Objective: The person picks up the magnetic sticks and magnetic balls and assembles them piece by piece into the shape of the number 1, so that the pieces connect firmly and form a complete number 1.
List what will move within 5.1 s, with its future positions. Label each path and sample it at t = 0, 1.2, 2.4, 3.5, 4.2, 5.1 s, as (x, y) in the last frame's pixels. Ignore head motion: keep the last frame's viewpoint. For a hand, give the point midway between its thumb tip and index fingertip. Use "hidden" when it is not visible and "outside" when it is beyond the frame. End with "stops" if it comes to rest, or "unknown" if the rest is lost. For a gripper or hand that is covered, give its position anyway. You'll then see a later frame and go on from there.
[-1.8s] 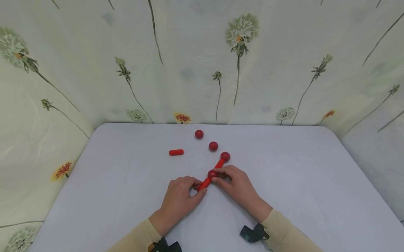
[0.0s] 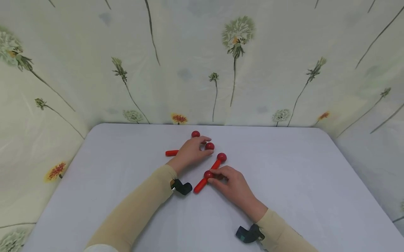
red magnetic ball: (210, 147) (192, 155) (179, 177) (181, 185) (183, 189) (187, 192)
left hand: (219, 146) (201, 155) (189, 175) (191, 184) (194, 188) (198, 192)

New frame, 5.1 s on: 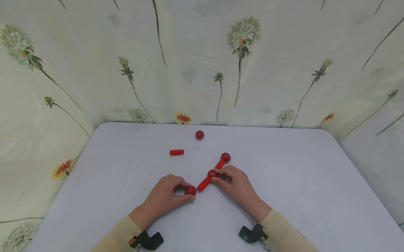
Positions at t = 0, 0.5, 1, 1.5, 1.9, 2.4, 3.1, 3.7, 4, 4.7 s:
red magnetic ball-and-stick chain: (213, 173) (213, 173) (213, 173) (213, 173) (213, 173) (213, 172) (214, 170) (217, 162) stops
red magnetic ball: (191, 190) (194, 193) (196, 194) (195, 194) (195, 193) (195, 192) (197, 190) (200, 180) (201, 178) (201, 177)
left hand: (201, 191) (204, 193) (206, 194) (206, 193) (206, 192) (206, 191) (205, 187) (204, 186) (204, 185) (189, 162)
right hand: (221, 174) (221, 174) (221, 175) (221, 174) (221, 174) (221, 174) (222, 171) (225, 163) (226, 161) (226, 160)

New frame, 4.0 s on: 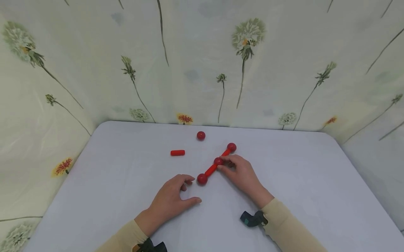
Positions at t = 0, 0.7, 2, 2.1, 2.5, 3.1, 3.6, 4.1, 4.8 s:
red magnetic stick: (178, 153) (178, 153) (178, 153) (178, 153) (177, 154) (177, 155) (176, 156) (179, 162) (184, 170)
left hand: (205, 187) (190, 163) (185, 152) (186, 152) (185, 154) (184, 155) (184, 157) (187, 163) (192, 171)

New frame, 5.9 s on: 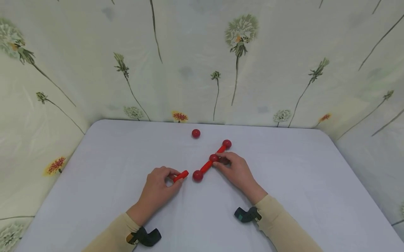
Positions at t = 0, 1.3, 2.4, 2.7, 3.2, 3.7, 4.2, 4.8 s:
red magnetic stick: (181, 176) (186, 183) stops
left hand: (189, 176) (195, 183) stops
right hand: (222, 159) (222, 158) (222, 159) (222, 159) (222, 159) (222, 160) (213, 169) (206, 174)

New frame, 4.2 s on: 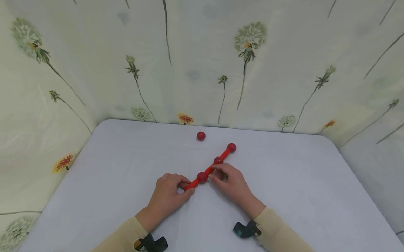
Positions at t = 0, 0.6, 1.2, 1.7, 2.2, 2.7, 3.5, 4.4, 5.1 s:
red magnetic ball: (201, 136) (201, 136) (201, 136) (201, 136) (201, 136) (201, 136) (201, 136) (200, 137) (188, 143)
left hand: (201, 184) (200, 184) (201, 184) (201, 184) (196, 168) (197, 150) (207, 139) (211, 138) (199, 143)
right hand: (218, 171) (212, 176) stops

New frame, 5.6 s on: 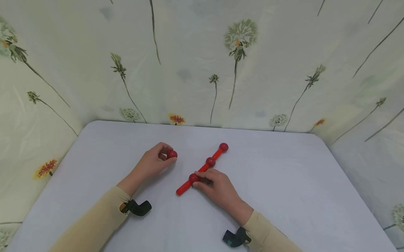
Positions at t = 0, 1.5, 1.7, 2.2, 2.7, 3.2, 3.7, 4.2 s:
red magnetic ball: (172, 155) (165, 173) (165, 174) (167, 178) (169, 184) (169, 190) (171, 195) (173, 196)
left hand: (183, 154) (176, 172) (176, 172) (178, 176) (180, 182) (180, 188) (181, 193) (183, 193)

